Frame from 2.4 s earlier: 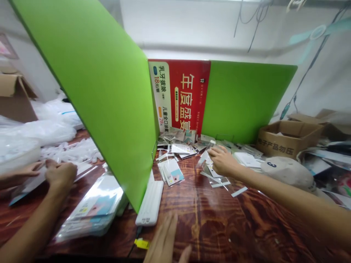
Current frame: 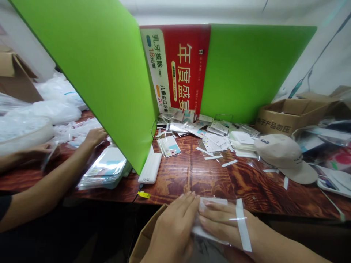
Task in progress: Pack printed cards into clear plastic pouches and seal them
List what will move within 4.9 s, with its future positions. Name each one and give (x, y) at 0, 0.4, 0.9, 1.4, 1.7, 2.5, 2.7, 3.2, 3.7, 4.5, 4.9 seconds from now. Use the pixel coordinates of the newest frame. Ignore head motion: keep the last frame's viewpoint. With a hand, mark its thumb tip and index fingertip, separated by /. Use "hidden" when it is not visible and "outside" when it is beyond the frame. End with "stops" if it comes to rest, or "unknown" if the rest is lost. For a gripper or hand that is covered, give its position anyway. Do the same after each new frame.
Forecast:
clear pouch with printed card: (211, 219) (211, 240) (201, 249) (185, 244) (175, 236) (192, 259) (195, 257) (197, 253) outside hidden hidden
white adhesive liner strip: (242, 224) (207, 188) (187, 197) (230, 182) hidden hidden hidden hidden hidden hidden hidden
left hand: (184, 226)/(201, 200) (204, 237)/(207, 208) (198, 215)/(200, 202) (178, 216)/(179, 210) (164, 204)/(161, 202) (172, 232)/(173, 232) unknown
right hand: (225, 238)/(198, 225) (215, 214)/(205, 217) (197, 201)/(187, 194) (236, 177)/(232, 181) (217, 258)/outside (212, 232)/(205, 228) (215, 229)/(208, 232) (223, 229)/(214, 224) (195, 231)/(181, 211) (192, 161)/(193, 160) (187, 137)/(189, 133)

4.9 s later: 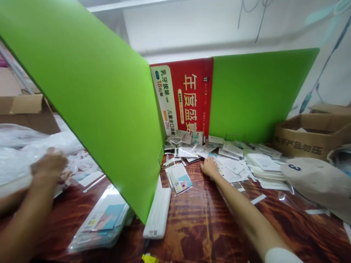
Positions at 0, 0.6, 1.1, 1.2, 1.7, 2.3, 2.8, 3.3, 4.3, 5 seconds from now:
clear pouch with printed card: hidden (211, 161) outside outside outside outside outside outside outside outside
white adhesive liner strip: hidden hidden (270, 236) (280, 244) outside outside outside outside outside outside
right hand: (199, 163)/(201, 158) (213, 187)/(209, 172) outside outside unknown

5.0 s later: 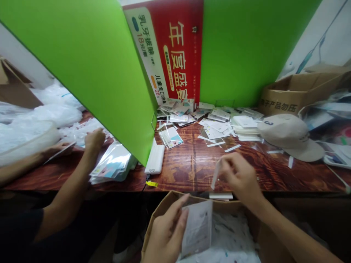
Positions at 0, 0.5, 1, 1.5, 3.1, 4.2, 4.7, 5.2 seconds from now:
clear pouch with printed card: (196, 228) (184, 220) (206, 246) (212, 243) hidden hidden hidden hidden
clear pouch with printed card: hidden hidden hidden hidden hidden (174, 117) (171, 152) (162, 198)
white adhesive liner strip: (216, 172) (215, 233) hidden hidden hidden hidden hidden hidden
left hand: (186, 210)/(188, 196) (167, 195)/(166, 193) (187, 210)/(185, 208) (190, 218)/(191, 219) (171, 202)/(180, 188) unknown
right hand: (226, 163)/(222, 170) (214, 219)/(209, 221) (214, 206)/(209, 203) (225, 212)/(219, 212) (345, 199)/(298, 183) (177, 107)/(178, 109) (186, 165)/(178, 154) (185, 229)/(167, 212)

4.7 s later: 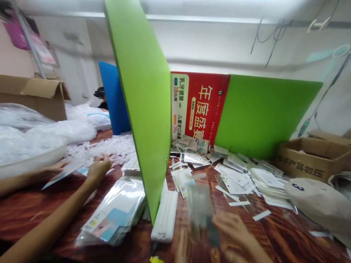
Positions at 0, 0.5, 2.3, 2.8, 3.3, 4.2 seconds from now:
clear pouch with printed card: (201, 210) outside hidden hidden outside outside

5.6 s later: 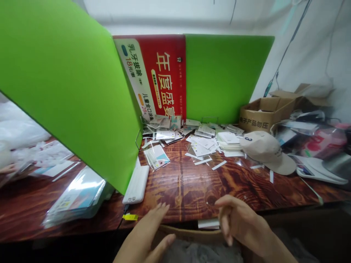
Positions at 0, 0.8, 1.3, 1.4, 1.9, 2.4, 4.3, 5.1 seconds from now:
clear pouch with printed card: hidden (156, 130) (160, 154) (150, 174) (158, 218) (173, 221) (149, 258) outside
white adhesive liner strip: hidden hidden hidden hidden (169, 219) (193, 225) hidden hidden
right hand: (235, 205)/(217, 203) (152, 132)/(153, 128) (160, 136)/(156, 135) (155, 155)/(148, 152) (177, 243)/(145, 254) (180, 250)/(150, 249) outside (202, 237)/(190, 244)

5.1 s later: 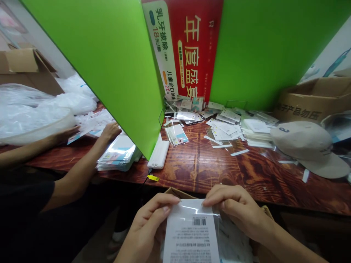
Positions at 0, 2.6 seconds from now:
right hand: (215, 206)/(203, 208) (199, 126)/(194, 120)

